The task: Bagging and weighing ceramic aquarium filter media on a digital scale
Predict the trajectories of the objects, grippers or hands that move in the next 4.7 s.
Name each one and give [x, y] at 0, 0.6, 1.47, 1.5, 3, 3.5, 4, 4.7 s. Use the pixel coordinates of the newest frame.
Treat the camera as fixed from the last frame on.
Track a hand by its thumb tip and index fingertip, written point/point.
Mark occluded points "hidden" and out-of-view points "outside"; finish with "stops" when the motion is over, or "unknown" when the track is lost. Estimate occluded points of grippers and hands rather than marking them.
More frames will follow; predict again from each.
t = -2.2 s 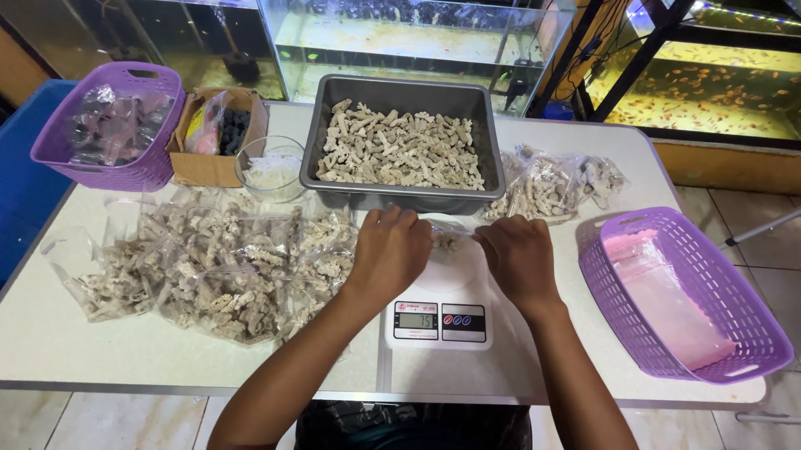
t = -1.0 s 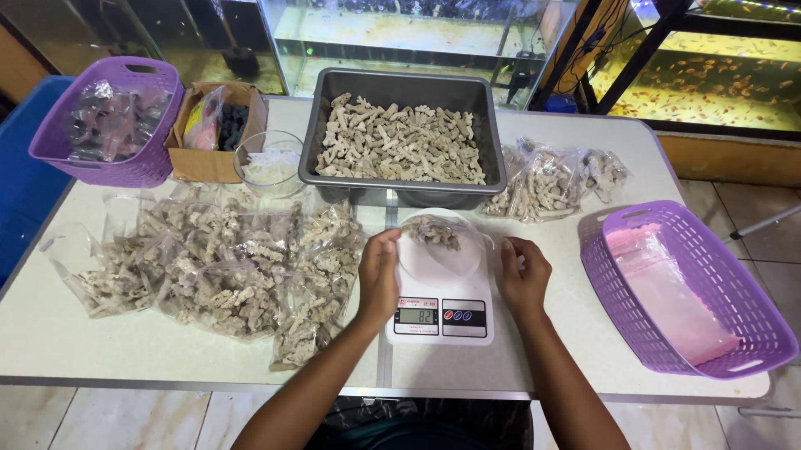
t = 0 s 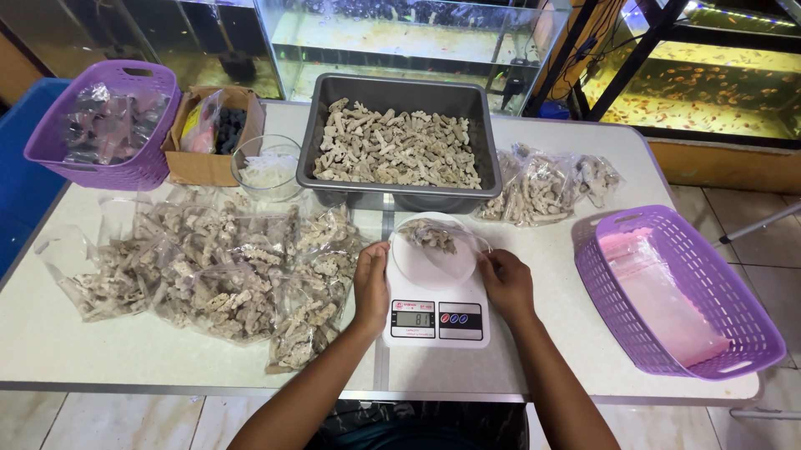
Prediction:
right hand: [481, 256]/[483, 260] [492, 223]/[492, 216] [444, 156]/[434, 147] [445, 154]/[435, 151] [508, 241]/[510, 235] [501, 242]/[504, 234] [505, 225]/[504, 218] [423, 170]/[421, 153]

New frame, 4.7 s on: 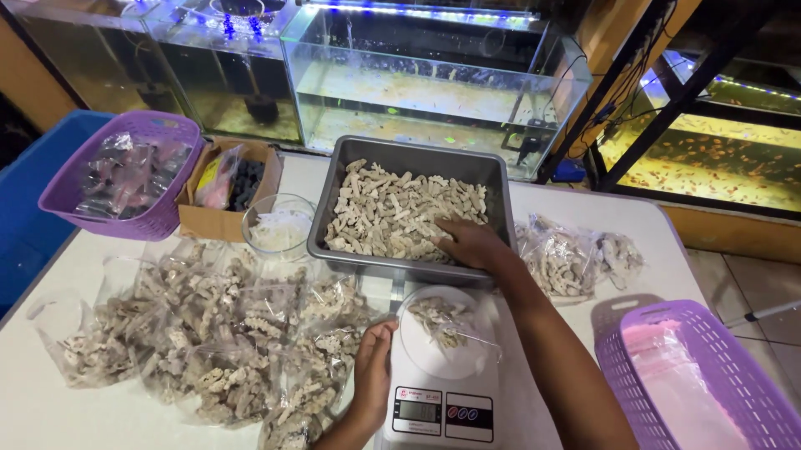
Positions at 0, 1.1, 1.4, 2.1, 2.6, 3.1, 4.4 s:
small beige filter media piece: hidden hidden hidden [462, 239] [476, 245] [490, 259] hidden
right hand: [435, 241]/[434, 219] [461, 254]/[447, 230] [459, 259]/[450, 235] [460, 255]/[454, 232] [465, 258]/[469, 244] [489, 269]/[490, 255] [541, 325]/[531, 327]

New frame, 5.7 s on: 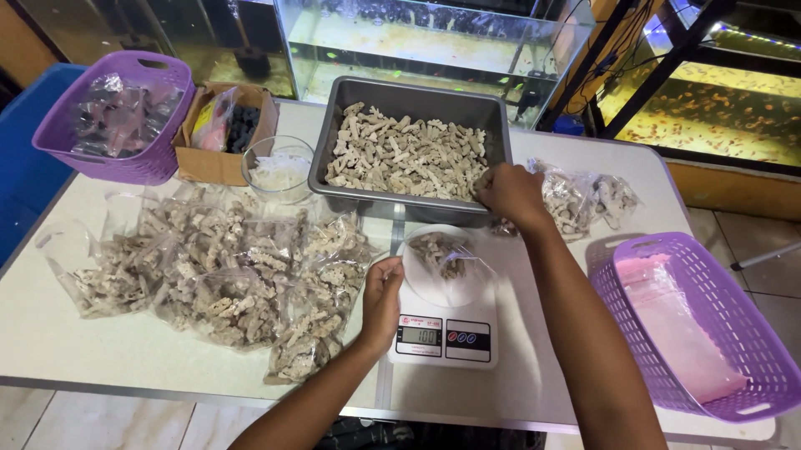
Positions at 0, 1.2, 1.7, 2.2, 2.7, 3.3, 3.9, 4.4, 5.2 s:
handful of beige filter media pieces: hidden hidden hidden [483, 198] [503, 194] [482, 301] [485, 308] [468, 320] [483, 326]
right hand: [478, 194]/[481, 200] [470, 198]/[467, 204] [470, 199]/[470, 201] [483, 205]/[475, 195] [506, 197]/[507, 180] [484, 301]/[482, 285] [489, 308]/[480, 292] [479, 317]/[469, 299] [497, 325]/[485, 312]

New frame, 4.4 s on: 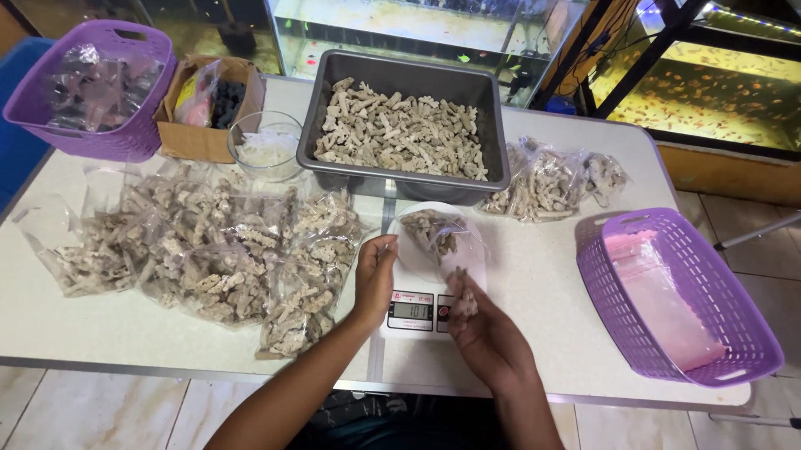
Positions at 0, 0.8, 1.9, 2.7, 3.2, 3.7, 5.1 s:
handful of beige filter media pieces: [461, 292] [475, 298] [517, 285] [510, 277] hidden hidden hidden
right hand: [472, 289]/[462, 273] [489, 297]/[477, 285] [531, 281]/[531, 271] [521, 265]/[520, 256] [455, 161]/[449, 156] [455, 171]/[452, 169] [467, 268]/[469, 269]

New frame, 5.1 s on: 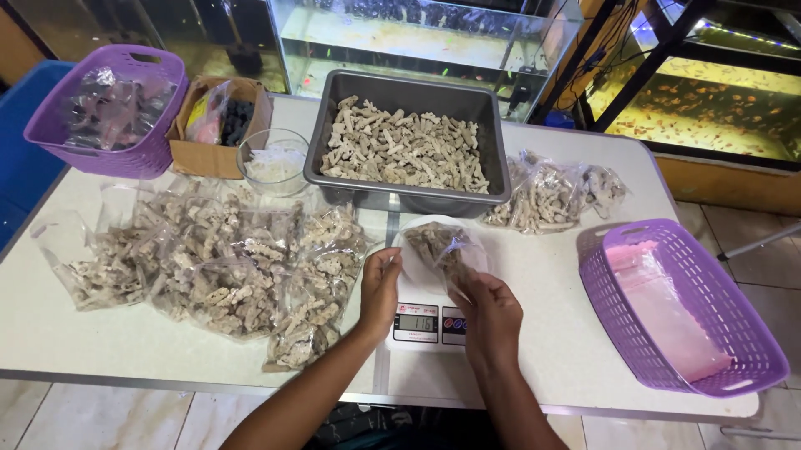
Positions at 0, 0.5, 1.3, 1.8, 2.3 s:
right hand: [470, 278]/[472, 279] [504, 278]/[503, 270] [508, 282]/[510, 271] [464, 187]/[468, 171] [429, 182]/[402, 163]

